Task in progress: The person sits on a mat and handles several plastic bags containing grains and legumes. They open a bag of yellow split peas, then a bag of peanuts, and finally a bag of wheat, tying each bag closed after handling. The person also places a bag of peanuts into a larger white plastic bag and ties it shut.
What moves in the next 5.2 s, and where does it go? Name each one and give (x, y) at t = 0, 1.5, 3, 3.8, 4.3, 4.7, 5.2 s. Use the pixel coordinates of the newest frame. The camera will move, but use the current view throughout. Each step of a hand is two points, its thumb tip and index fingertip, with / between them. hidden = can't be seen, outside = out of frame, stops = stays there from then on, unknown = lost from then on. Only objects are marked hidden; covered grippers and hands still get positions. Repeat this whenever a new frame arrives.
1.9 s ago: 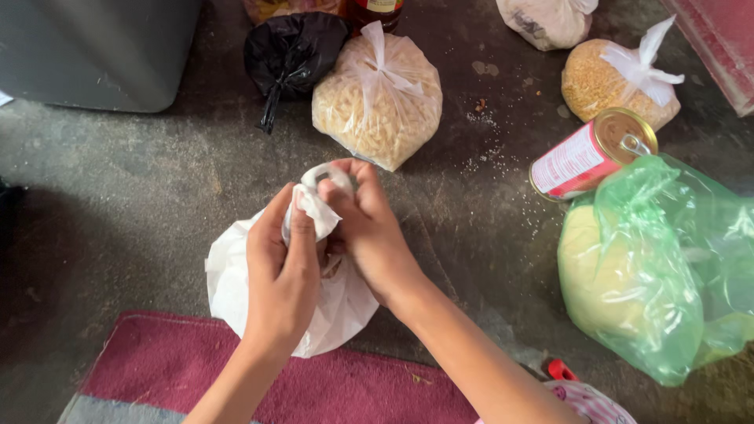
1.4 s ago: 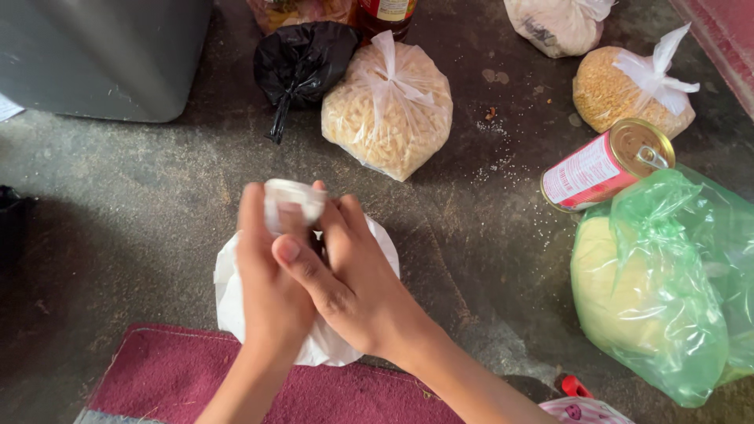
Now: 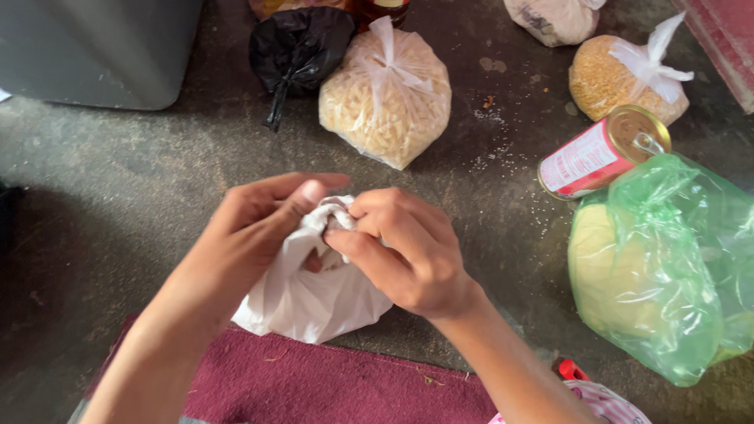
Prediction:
white plastic bag of goods: (312, 283) (306, 249) (339, 257) (336, 266) (301, 277) (306, 265) (329, 251)
left hand: (319, 186)/(349, 186) (202, 137)/(244, 148) (311, 198)/(292, 157) (322, 190)/(343, 204) (266, 172)/(264, 201) (214, 201)/(221, 221) (227, 161)/(220, 178)
right hand: (332, 240)/(335, 235) (367, 161)/(345, 192) (370, 169)/(335, 189) (351, 216)/(355, 209) (313, 229)/(342, 242) (347, 312)/(385, 335) (413, 165)/(396, 212)

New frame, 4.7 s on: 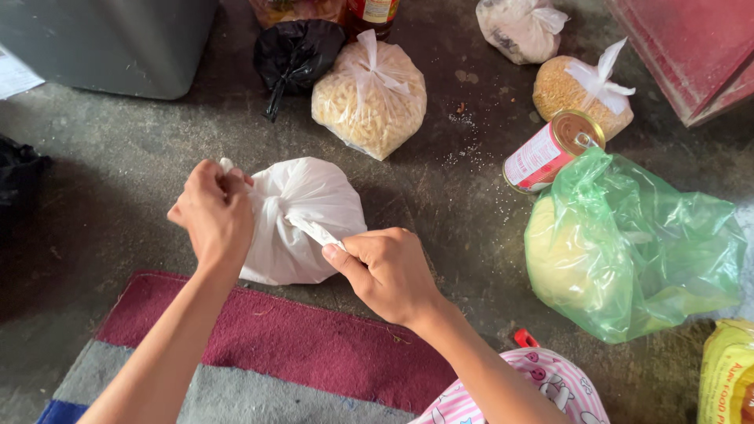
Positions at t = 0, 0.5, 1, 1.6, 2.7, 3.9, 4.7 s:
white plastic bag of goods: (300, 221) (319, 201) (323, 197) (328, 213) (331, 211) (316, 197) (305, 211)
left hand: (230, 171)/(234, 187) (246, 132)/(242, 142) (293, 166)/(292, 161) (354, 187)/(325, 110) (320, 190)/(323, 176) (309, 173)/(296, 129) (313, 208)/(305, 164)
right hand: (331, 251)/(361, 276) (383, 140)/(371, 176) (381, 147)/(362, 156) (341, 174)/(326, 165) (345, 197)/(344, 181) (325, 183)/(327, 128) (315, 201)/(318, 167)

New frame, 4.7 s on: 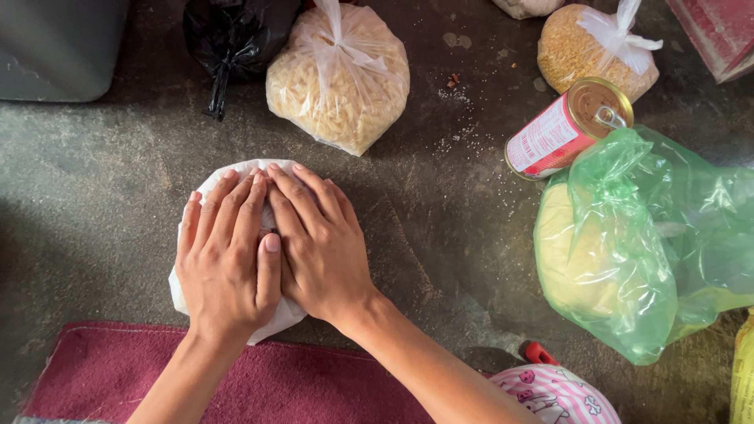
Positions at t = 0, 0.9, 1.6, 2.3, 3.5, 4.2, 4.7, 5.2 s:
white plastic bag of goods: (259, 241) (258, 243) (275, 252) hidden hidden hidden hidden hidden
left hand: (269, 236)/(255, 175) (267, 238)/(255, 178) (308, 297)/(225, 168) unknown
right hand: (269, 229)/(272, 178) (266, 230)/(271, 177) (294, 221)/(321, 166) unknown

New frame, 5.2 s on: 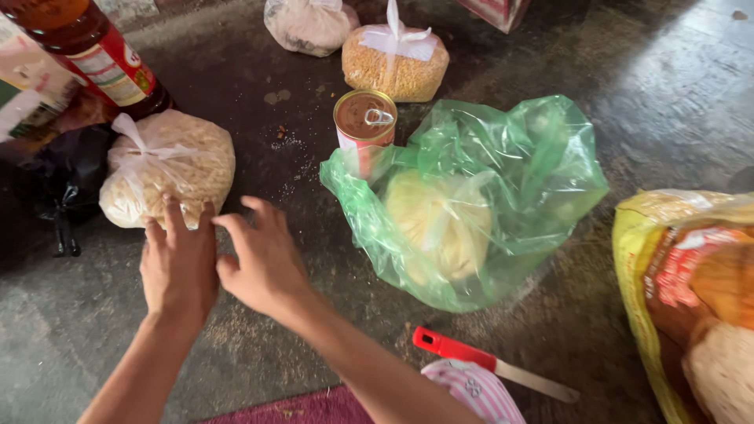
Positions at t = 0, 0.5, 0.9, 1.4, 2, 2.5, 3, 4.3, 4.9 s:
red and white tin can: (365, 132) (365, 132) (365, 132) (341, 135) (94, 261) (41, 231) hidden hidden (88, 219)
clear bag of yellow split peas: (395, 62) (395, 62) (395, 62) (395, 62) (395, 62) (395, 62) (395, 62) (393, 73) (368, 139)
left hand: (209, 262)/(204, 214) (238, 240)/(223, 217) (342, 149)/(310, 99) (364, 147)/(324, 107) (123, 256)/(36, 250) (74, 219)/outside (350, 131)/(321, 30) (378, 51)/(374, 42) (312, 92)/(315, 97)
right hand: (230, 260)/(224, 217) (253, 185)/(261, 153) (369, 104)/(371, 74) (404, 100)/(404, 78) (254, 165)/(246, 144) (242, 167)/(235, 143) (401, 107)/(403, 83) (461, 98)/(444, 92) (438, 82)/(437, 64)

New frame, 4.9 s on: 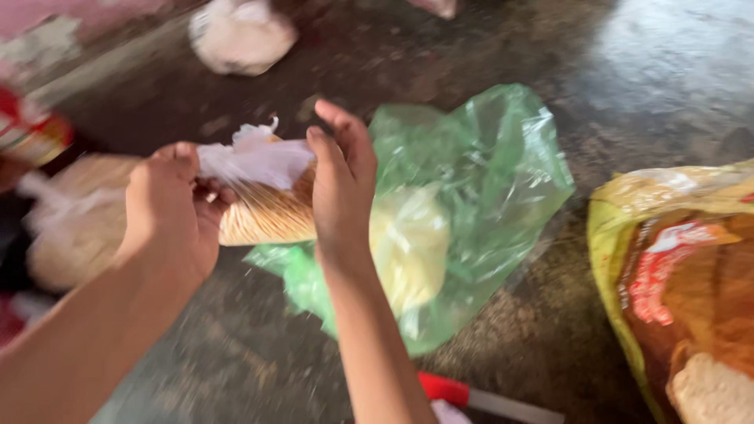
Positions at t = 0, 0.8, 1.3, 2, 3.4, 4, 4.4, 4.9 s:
clear bag of yellow split peas: (269, 192) outside outside outside outside outside stops
small pale green plastic bag: hidden hidden hidden hidden hidden hidden (701, 284) (643, 259)
large yellow and orange flour sack: (679, 289) (679, 289) (679, 289) (679, 289) (679, 289) (679, 289) (654, 247) (654, 249)
left hand: (193, 151)/(195, 158) outside outside outside outside unknown
right hand: (318, 123)/(320, 97) outside/(45, 391) outside outside outside unknown

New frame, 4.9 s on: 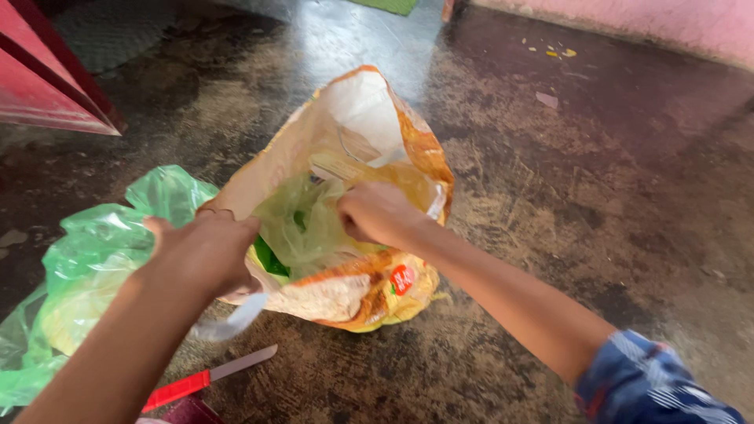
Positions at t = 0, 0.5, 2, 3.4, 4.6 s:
small pale green plastic bag: (309, 221) (309, 180) outside outside outside
large yellow and orange flour sack: (336, 212) (333, 218) (177, 380) (177, 380) hidden
left hand: (251, 293)/(252, 236) (256, 288)/(241, 212) outside outside outside
right hand: (352, 226)/(350, 223) (344, 160)/(339, 157) outside outside outside

